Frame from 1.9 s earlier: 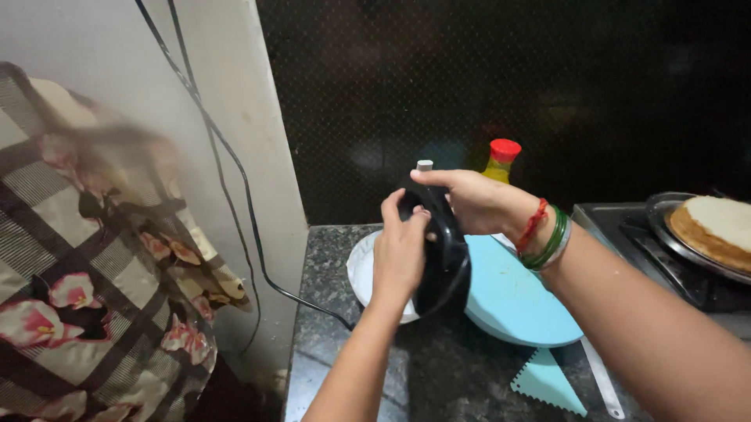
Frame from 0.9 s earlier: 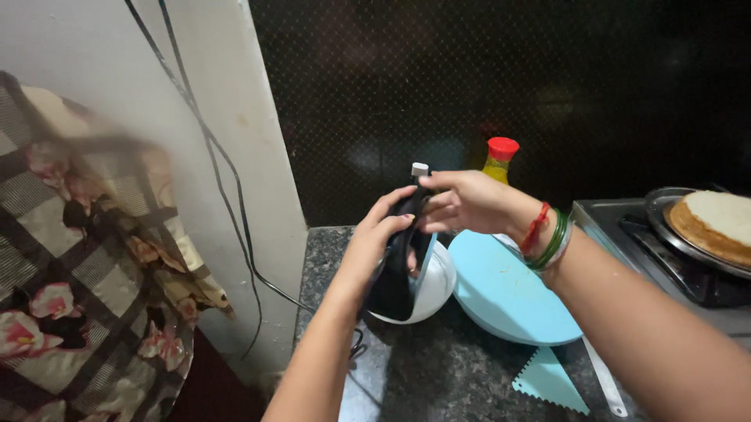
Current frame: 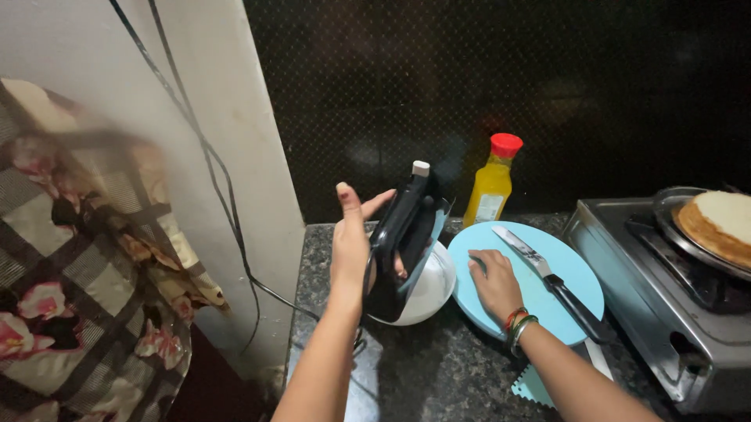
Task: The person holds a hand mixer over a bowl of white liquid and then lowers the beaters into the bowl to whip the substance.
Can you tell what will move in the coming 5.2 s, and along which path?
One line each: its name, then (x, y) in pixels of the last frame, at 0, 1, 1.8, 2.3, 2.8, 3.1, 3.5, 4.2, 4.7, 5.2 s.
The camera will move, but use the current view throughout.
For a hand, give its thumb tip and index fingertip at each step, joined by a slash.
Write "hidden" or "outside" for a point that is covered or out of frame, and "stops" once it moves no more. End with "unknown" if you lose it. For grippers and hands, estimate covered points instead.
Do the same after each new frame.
black electric hand mixer: (405, 249) (398, 261) (387, 262) (403, 253) (381, 242) (403, 255) (387, 249) (376, 245) (389, 265) (405, 239)
left hand: (340, 190)/(400, 197) (320, 211)/(385, 212) (312, 210)/(377, 215) (330, 199)/(390, 212) (312, 189)/(370, 206) (334, 203)/(390, 219) (317, 192)/(375, 209) (305, 192)/(362, 207) (320, 211)/(375, 227) (342, 185)/(393, 205)
right hand: (472, 264)/(472, 254) (463, 273)/(467, 261) stops

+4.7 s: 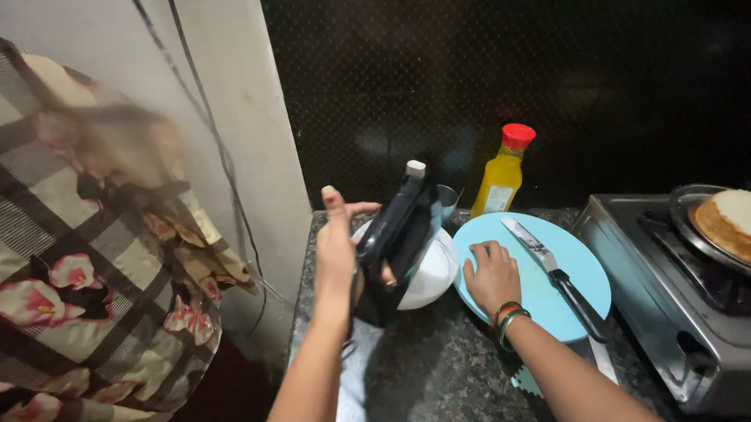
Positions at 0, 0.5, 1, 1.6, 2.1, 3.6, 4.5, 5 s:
black electric hand mixer: (394, 249) (412, 223) (375, 234) (389, 247) (405, 245) (386, 260) (401, 237) (412, 244)
left hand: (326, 191)/(381, 210) (350, 165)/(400, 189) (300, 182)/(359, 197) (316, 198)/(374, 211) (334, 196)/(388, 215) (319, 210)/(379, 234) (335, 188)/(384, 213) (363, 205)/(392, 218)
right hand: (467, 263)/(472, 249) (467, 263)/(473, 250) (466, 264)/(472, 250) (466, 264)/(472, 251) (465, 265)/(471, 254) (470, 267)/(473, 259) (474, 263)/(479, 253) (466, 176)/(454, 191)

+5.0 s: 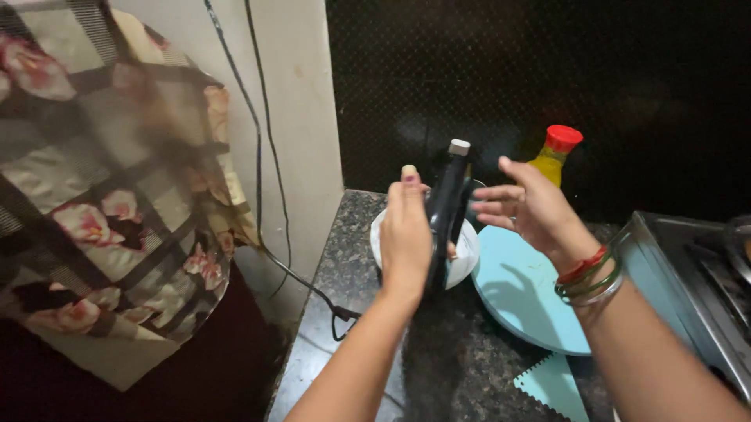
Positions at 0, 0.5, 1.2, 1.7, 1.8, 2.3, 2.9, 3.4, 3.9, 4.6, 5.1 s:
black electric hand mixer: (445, 220) (469, 229) (465, 223) (473, 221) (470, 218) (467, 226) (465, 222) (475, 230) (484, 223) stops
left hand: (404, 173)/(428, 193) (431, 178)/(431, 187) (399, 245)/(375, 224) (478, 189)/(451, 167) (487, 188)/(452, 162) (471, 188)/(459, 172) (457, 178)/(445, 172) (493, 177)/(453, 175) (387, 217)/(370, 193) (407, 306)/(360, 235) (374, 267)/(344, 232)
right hand: (508, 164)/(492, 179) (455, 167)/(446, 162) (441, 173)/(460, 178) (457, 154)/(455, 174) (461, 153)/(458, 172) (585, 128)/(569, 145) (536, 181)/(523, 184) (484, 174)/(471, 183) (476, 182)/(483, 191) (473, 182)/(490, 199) (475, 186)/(493, 203)

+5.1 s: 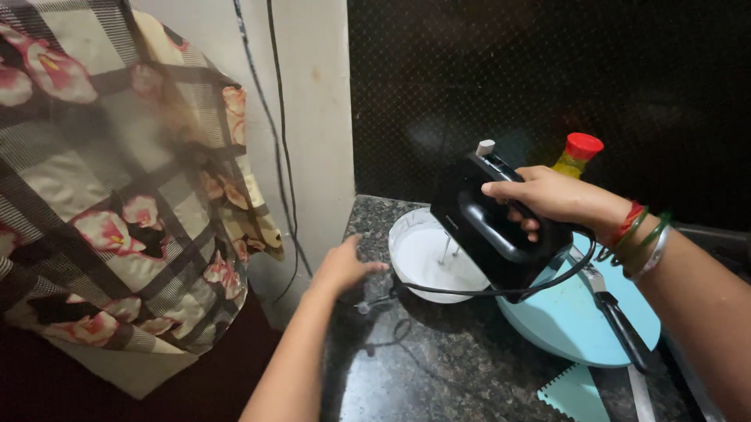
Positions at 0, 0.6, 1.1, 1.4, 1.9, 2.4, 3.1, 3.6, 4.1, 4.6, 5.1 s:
black electric hand mixer: (498, 227) (483, 218) (504, 233) (506, 229) (487, 218) (495, 228) (486, 225) (504, 222) (483, 217) (501, 232) (501, 219)
left hand: (382, 270)/(353, 234) (429, 300)/(381, 230) (436, 295)/(378, 232) (436, 297)/(380, 232) (434, 294)/(377, 231) (432, 295)/(378, 231) (440, 295)/(379, 232) stops
right hand: (487, 190)/(504, 208) (474, 183)/(490, 198) (500, 185)/(515, 212) (500, 165)/(523, 212) (484, 154)/(506, 204) (491, 164)/(514, 216) (482, 162)/(505, 213) (498, 160)/(523, 212) (473, 156)/(497, 207) (490, 171)/(518, 225) (492, 157)/(521, 205)

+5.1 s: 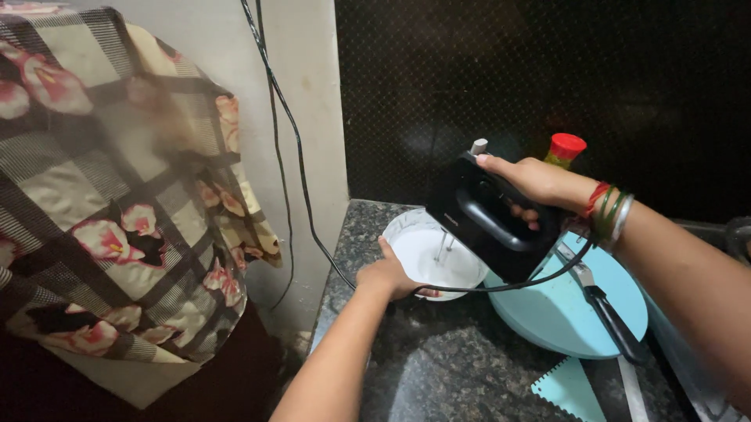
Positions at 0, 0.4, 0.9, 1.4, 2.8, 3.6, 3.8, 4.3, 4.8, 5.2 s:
black electric hand mixer: (493, 219) (474, 218) (497, 226) (485, 226) (499, 228) (476, 218) (484, 225) (502, 223) (480, 217) (488, 226)
right hand: (482, 159)/(512, 205) (462, 158)/(488, 206) (478, 172)/(513, 217) (479, 168)/(509, 216) (484, 168)/(516, 217) (465, 159)/(494, 209) (473, 164)/(495, 215) (493, 162)/(516, 213) (469, 153)/(491, 204) (472, 172)/(506, 216)

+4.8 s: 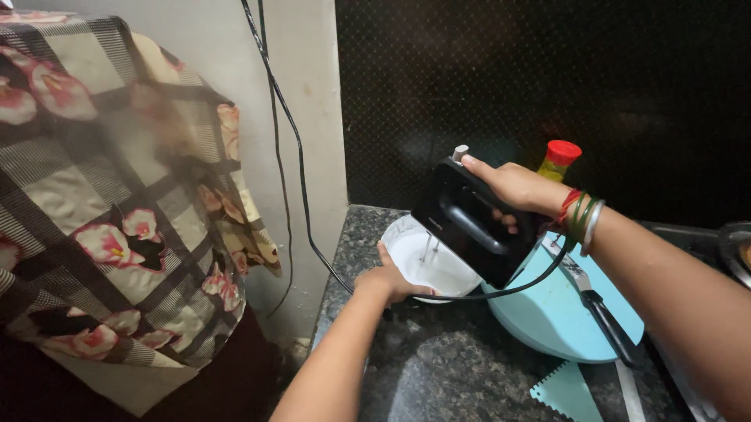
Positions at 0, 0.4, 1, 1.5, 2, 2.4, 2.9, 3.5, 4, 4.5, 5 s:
black electric hand mixer: (476, 223) (484, 232) (499, 223) (476, 226) (507, 236) (501, 225) (477, 223) (508, 235) (496, 222) (489, 228) (521, 228)
left hand: (433, 296)/(373, 241) (433, 298)/(373, 240) (433, 292)/(372, 241) (434, 297)/(374, 241) (435, 295)/(376, 241) (437, 290)/(403, 246) (437, 295)/(380, 243) (438, 295)/(380, 242) (442, 294)/(378, 241) (447, 293)/(381, 242) (450, 293)/(384, 239)
right hand: (465, 161)/(487, 211) (468, 179)/(502, 223) (482, 176)/(514, 213) (461, 180)/(497, 216) (489, 188)/(527, 225) (485, 177)/(518, 215) (460, 176)/(492, 215) (492, 188)/(528, 226) (485, 172)/(515, 211) (472, 184)/(509, 222) (509, 181)/(541, 220)

